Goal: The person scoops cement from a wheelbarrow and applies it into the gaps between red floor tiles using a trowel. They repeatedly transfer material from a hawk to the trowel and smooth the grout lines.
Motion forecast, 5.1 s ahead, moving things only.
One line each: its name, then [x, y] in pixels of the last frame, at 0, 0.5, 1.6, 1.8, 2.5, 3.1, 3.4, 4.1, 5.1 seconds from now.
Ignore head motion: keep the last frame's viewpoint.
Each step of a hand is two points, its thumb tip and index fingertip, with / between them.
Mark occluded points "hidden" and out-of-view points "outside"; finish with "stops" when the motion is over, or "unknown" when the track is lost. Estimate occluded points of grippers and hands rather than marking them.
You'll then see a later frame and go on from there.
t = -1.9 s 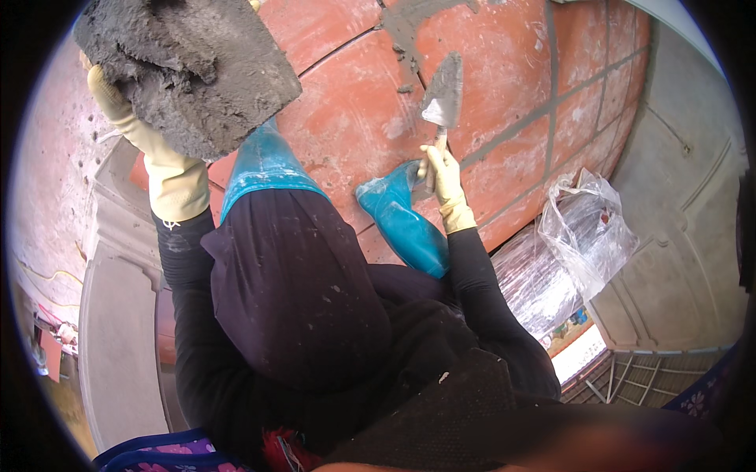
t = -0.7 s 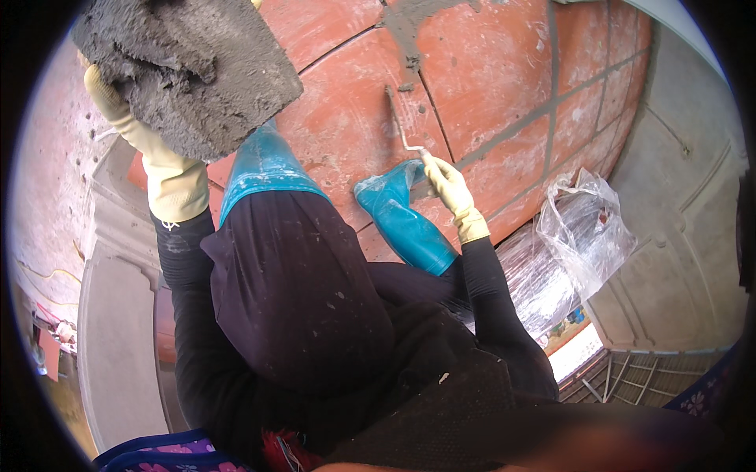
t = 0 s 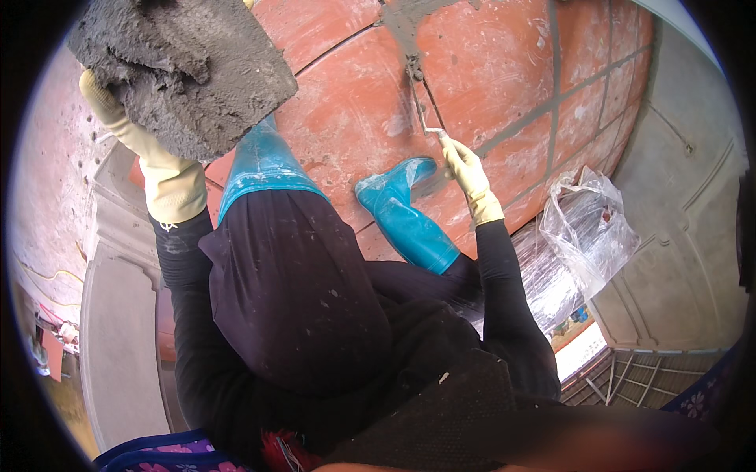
pointed metal trowel: [422, 112] [426, 106] [441, 120] [439, 102] [443, 105] [433, 109] [420, 60] [437, 118] [425, 95]
right hand: [444, 147]/[439, 144] [448, 138]/[443, 137] [457, 157]/[468, 137] [453, 144]/[464, 124] [457, 147]/[466, 128] [453, 148]/[463, 127] [442, 105]/[450, 81] [456, 159]/[463, 136] [440, 140]/[452, 116]

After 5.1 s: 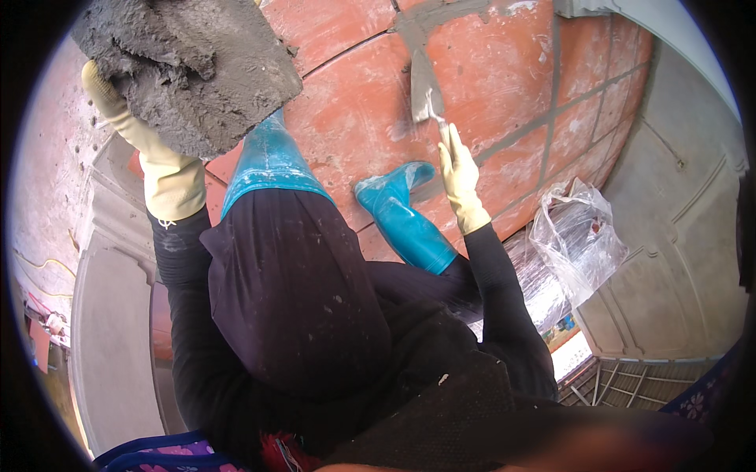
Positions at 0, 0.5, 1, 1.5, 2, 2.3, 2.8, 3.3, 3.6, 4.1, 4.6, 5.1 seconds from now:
pointed metal trowel: [428, 101] [429, 101] [441, 128] [392, 114] [423, 130] [427, 132] [436, 130] [434, 124] [441, 120] [440, 109] [436, 102] [440, 126]
right hand: [440, 146]/[453, 124] [445, 144]/[455, 120] [455, 168]/[465, 147] [412, 155]/[417, 139] [433, 166]/[432, 159] [444, 166]/[441, 157] [460, 163]/[461, 149] [457, 158]/[456, 144] [461, 156]/[462, 142] [462, 145]/[465, 130] [460, 141]/[467, 121] [456, 165]/[464, 144]

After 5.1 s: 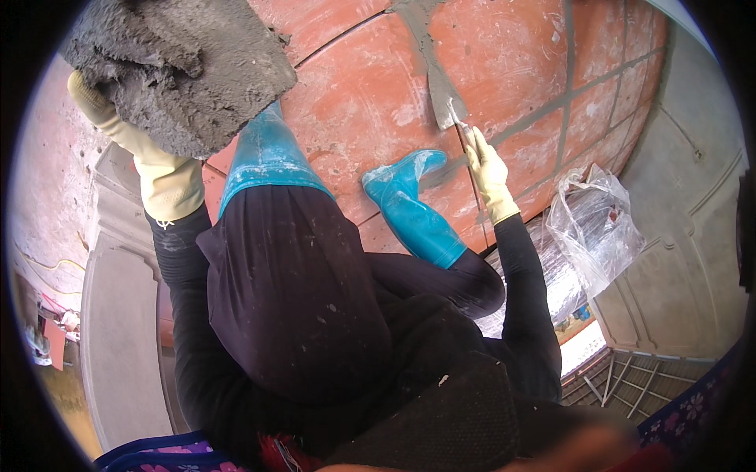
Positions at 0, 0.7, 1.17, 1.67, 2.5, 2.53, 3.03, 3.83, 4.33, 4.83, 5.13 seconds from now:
hawk board with cement: hidden hidden hidden [179, 68] [183, 78] [183, 79] [173, 77] [171, 78] [170, 79] [124, 83] [227, 426]
pointed metal trowel: [450, 110] [453, 121] [439, 85] [458, 119] [451, 108] [452, 111] [448, 66] [445, 59] [450, 98] [481, 136] [579, 107]
right hand: [468, 150]/[476, 128] [469, 160]/[474, 138] [460, 130]/[469, 108] [473, 157]/[483, 136] [468, 146]/[475, 124] [469, 148]/[475, 126] [465, 112]/[477, 90] [464, 106]/[473, 82] [471, 139]/[475, 117] [499, 180]/[513, 163] [546, 163]/[562, 156]

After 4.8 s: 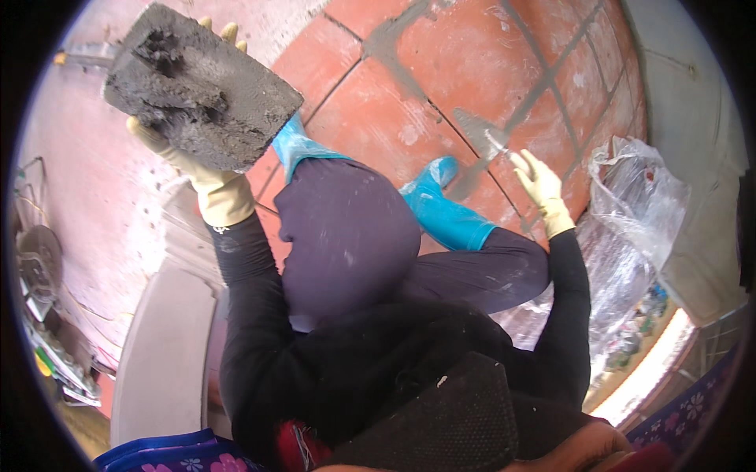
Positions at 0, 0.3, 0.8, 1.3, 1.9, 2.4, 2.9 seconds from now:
hawk board with cement: [198, 88] [210, 128] [234, 26] [317, 54] [305, 64] [302, 49] [305, 42]
pointed metal trowel: [487, 138] [534, 61] [599, 46] outside [413, 24] [400, 37] [384, 29]
left hand: [125, 125]/[174, 34] [76, 259]/outside [40, 174]/[109, 44] [157, 44]/outside [180, 31]/outside [187, 18]/outside outside
right hand: [518, 171]/[524, 152] [539, 125]/[551, 114] [564, 116]/[599, 76] [510, 93]/[543, 55] [490, 102]/[514, 65] [466, 110]/[488, 67] [426, 118]/[434, 64]

